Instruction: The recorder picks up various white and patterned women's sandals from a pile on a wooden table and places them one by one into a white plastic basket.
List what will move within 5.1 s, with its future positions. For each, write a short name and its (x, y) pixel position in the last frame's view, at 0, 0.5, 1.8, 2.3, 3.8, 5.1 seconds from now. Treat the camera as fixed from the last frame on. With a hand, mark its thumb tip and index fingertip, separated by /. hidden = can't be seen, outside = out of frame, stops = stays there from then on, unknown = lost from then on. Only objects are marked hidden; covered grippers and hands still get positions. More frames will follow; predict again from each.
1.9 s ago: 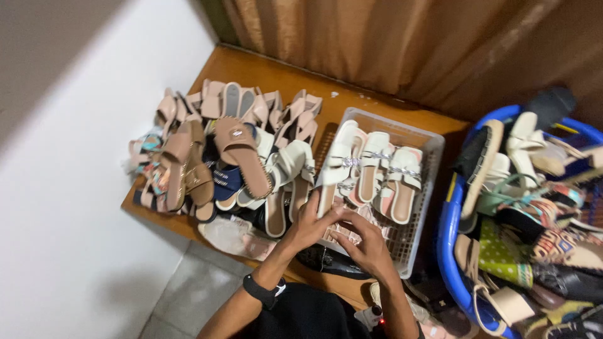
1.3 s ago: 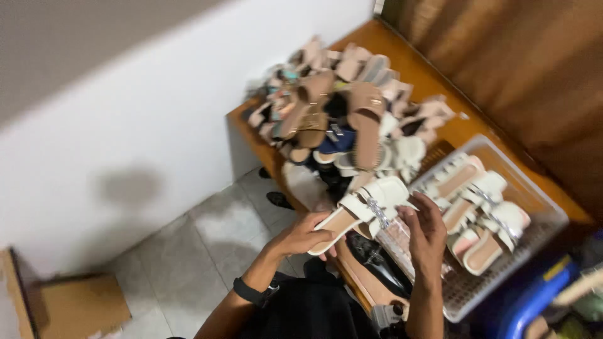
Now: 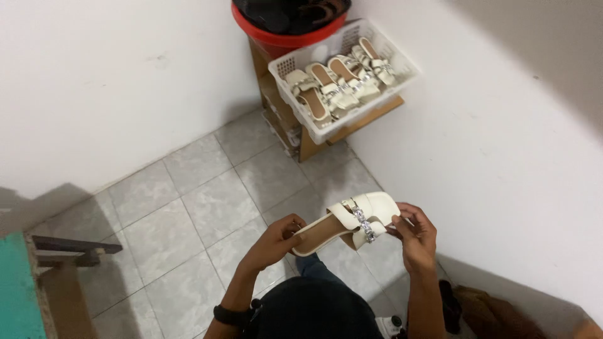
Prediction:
white slide sandal with silver chain: (346, 223) (330, 139) (336, 38) (344, 61) (351, 45) hidden
left hand: (304, 233)/(305, 230) (310, 151)/(307, 152) (322, 20)/(323, 12) (330, 54)/(330, 45) (336, 61)/(338, 57) (425, 235)/(433, 240)
right hand: (395, 217)/(395, 206) (366, 117)/(364, 107) (355, 54)/(361, 57) (350, 74)/(365, 71) (353, 52)/(364, 52) (407, 304)/(424, 315)

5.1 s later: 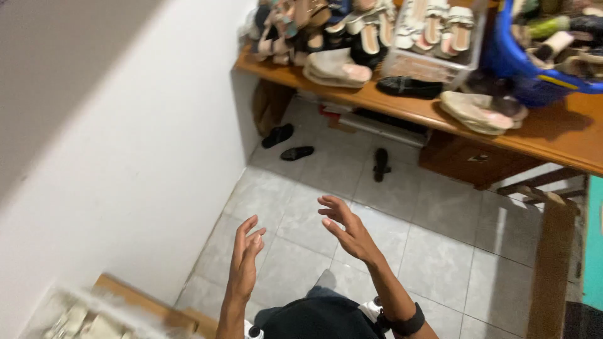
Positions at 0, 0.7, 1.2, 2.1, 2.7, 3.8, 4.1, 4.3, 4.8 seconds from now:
white slide sandal with silver chain: (434, 21) (434, 21) (434, 21) (434, 21) (414, 2) outside outside (378, 6) (337, 92)
left hand: (256, 235)/(254, 217) (387, 107)/(386, 98) (398, 44)/(396, 39) (403, 12)/(397, 16) (399, 15)/(392, 22) outside outside (349, 7)/(346, 7) (319, 118)/(317, 120)
right hand: (324, 220)/(322, 198) (442, 130)/(446, 117) (447, 69)/(451, 62) outside/(432, 7) (416, 26)/(420, 31) (438, 7)/(434, 5) (429, 12)/(423, 6) (412, 18)/(404, 13) (358, 74)/(348, 74)

